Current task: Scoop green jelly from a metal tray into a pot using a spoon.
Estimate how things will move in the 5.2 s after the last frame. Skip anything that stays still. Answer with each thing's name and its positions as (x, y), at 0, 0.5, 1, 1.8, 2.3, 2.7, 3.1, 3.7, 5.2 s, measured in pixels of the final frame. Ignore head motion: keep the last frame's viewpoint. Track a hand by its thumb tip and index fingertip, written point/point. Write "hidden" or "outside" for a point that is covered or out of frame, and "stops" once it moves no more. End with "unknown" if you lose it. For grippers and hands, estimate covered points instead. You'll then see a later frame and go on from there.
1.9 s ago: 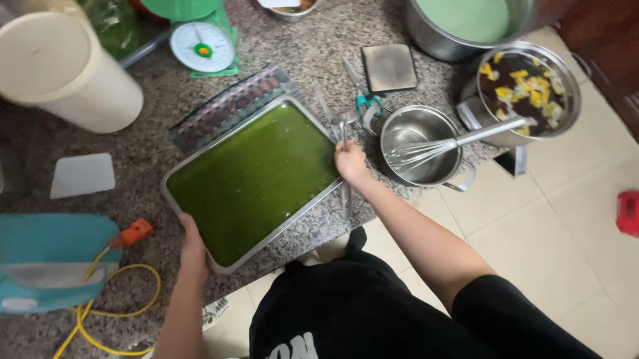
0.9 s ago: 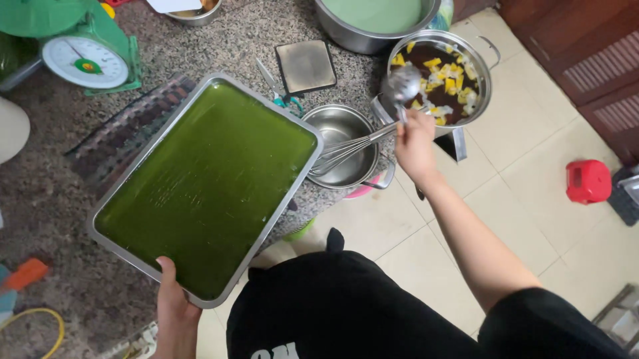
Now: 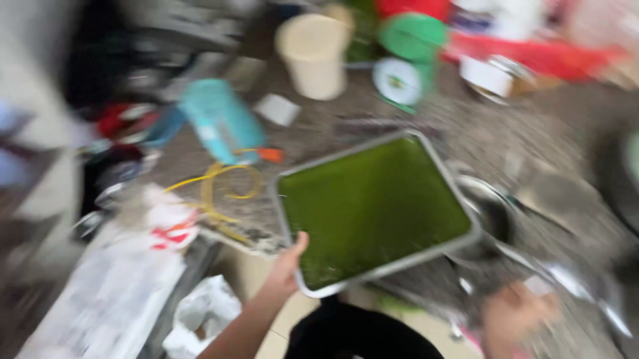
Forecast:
metal tray of green jelly: (372, 212) (337, 196) (329, 207) (363, 195) (379, 201) (378, 196) (352, 186) stops
slotted metal spoon: (539, 294) hidden hidden (538, 285) (542, 288) (515, 260) (441, 228) (479, 242) (449, 210)
metal whisk: (554, 274) hidden hidden (556, 242) (548, 254) (546, 271) stops
left hand: (301, 234)/(321, 238) (269, 242)/(291, 237) (263, 249)/(285, 244) (313, 216)/(322, 217) (326, 216)/(329, 211) (320, 217)/(327, 214) (304, 213)/(303, 204) stops

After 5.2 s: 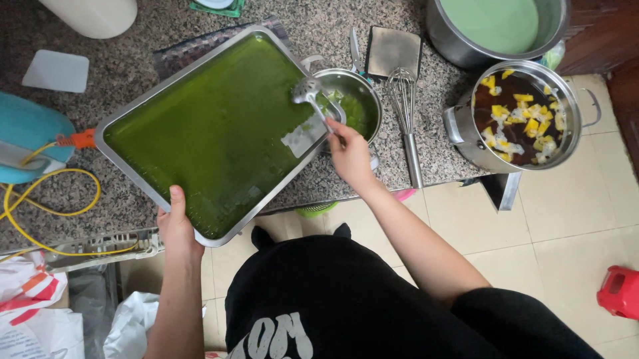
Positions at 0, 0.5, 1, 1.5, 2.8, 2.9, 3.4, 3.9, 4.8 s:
slotted metal spoon: (319, 113) (296, 142) (338, 140) (317, 112) (331, 129) (316, 136) (328, 145) (343, 125) (289, 133)
right hand: (330, 137)/(328, 119) (325, 173)/(314, 152) (367, 167)/(351, 150) (332, 146)/(329, 130) (347, 168)/(341, 139) (341, 176)/(337, 146) (357, 176)/(346, 161) (358, 154)/(358, 141) (311, 161)/(307, 144)

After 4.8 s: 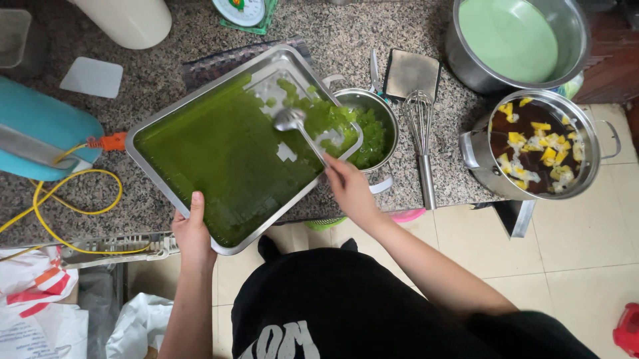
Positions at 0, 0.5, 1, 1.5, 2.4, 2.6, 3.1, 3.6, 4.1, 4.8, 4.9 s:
slotted metal spoon: (309, 142) (296, 171) (345, 168) (386, 150) (386, 150) (356, 170) (397, 144) stops
right hand: (328, 171)/(325, 153) (334, 203)/(324, 187) (384, 199)/(372, 184) (404, 183)/(401, 171) (405, 186)/(403, 174) (392, 192)/(387, 182) (417, 174)/(414, 164) (458, 176)/(450, 175) (360, 210)/(352, 193) (365, 221)/(355, 212) (369, 200)/(359, 191)

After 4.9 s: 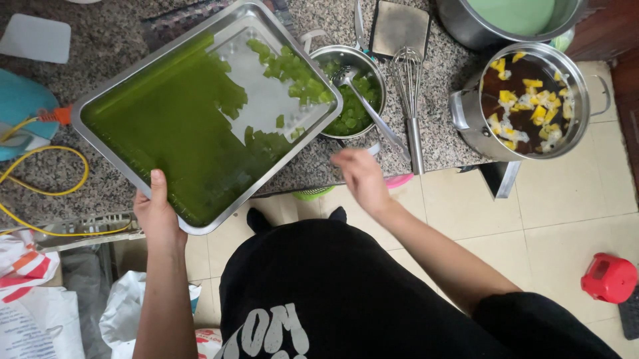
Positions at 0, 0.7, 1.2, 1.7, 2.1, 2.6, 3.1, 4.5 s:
metal tray of green jelly: (209, 115) (205, 120) (202, 125) (203, 123) (204, 123) (201, 124) (200, 129) (210, 127)
slotted metal spoon: (372, 111) (363, 105) (289, 73) (322, 107) (309, 130) (342, 120) (259, 98) (265, 155)
left hand: (157, 173)/(160, 165) (154, 175)/(160, 167) (156, 178)/(158, 170) (154, 177)/(159, 170) (153, 178)/(159, 172) (152, 179)/(157, 172) (132, 188)/(156, 178) (134, 180)/(161, 170)
right hand: (345, 168)/(334, 159) (376, 127)/(381, 113) (308, 99)/(307, 83) (342, 136)/(341, 121) (345, 160)/(338, 147) (376, 148)/(369, 136) (285, 131)/(281, 115) (303, 181)/(295, 164)

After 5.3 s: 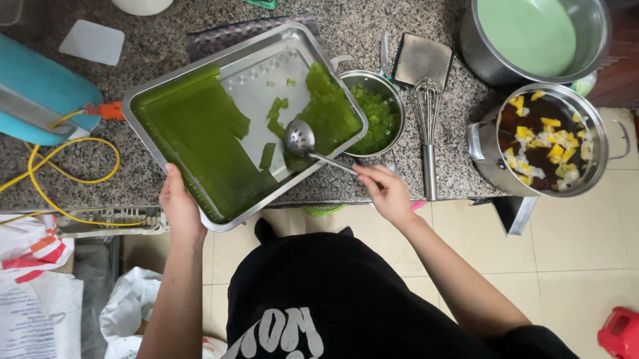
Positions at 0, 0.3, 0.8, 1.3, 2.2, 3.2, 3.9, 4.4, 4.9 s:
slotted metal spoon: (324, 158) (342, 138) (353, 141) (385, 127) (356, 124) (329, 146) (379, 136) (340, 99) (362, 142)
left hand: (168, 167)/(192, 161) (168, 167)/(191, 159) (173, 165)/(190, 164) (176, 165)/(194, 164) (180, 164)/(197, 165) stops
right hand: (361, 178)/(355, 167) (367, 171)/(367, 157) (384, 172)/(375, 159) (403, 165)/(400, 150) (372, 164)/(372, 148) (367, 181)/(359, 167) (400, 173)/(395, 157) (357, 138)/(355, 120) (378, 185)/(376, 168)

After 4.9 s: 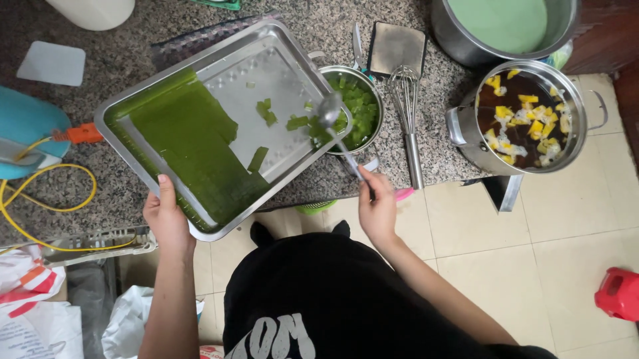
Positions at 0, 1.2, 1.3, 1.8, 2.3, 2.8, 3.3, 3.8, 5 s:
slotted metal spoon: (341, 143) (342, 135) (352, 137) (344, 151) (366, 139) (382, 134) (360, 143) (371, 130) (286, 141)
right hand: (362, 183)/(359, 167) (371, 169)/(360, 154) (379, 169)/(370, 155) (378, 179)/(371, 166) (393, 171)/(387, 158) (401, 168)/(398, 154) (386, 171)/(381, 158) (388, 166)/(388, 152) (310, 171)/(307, 153)

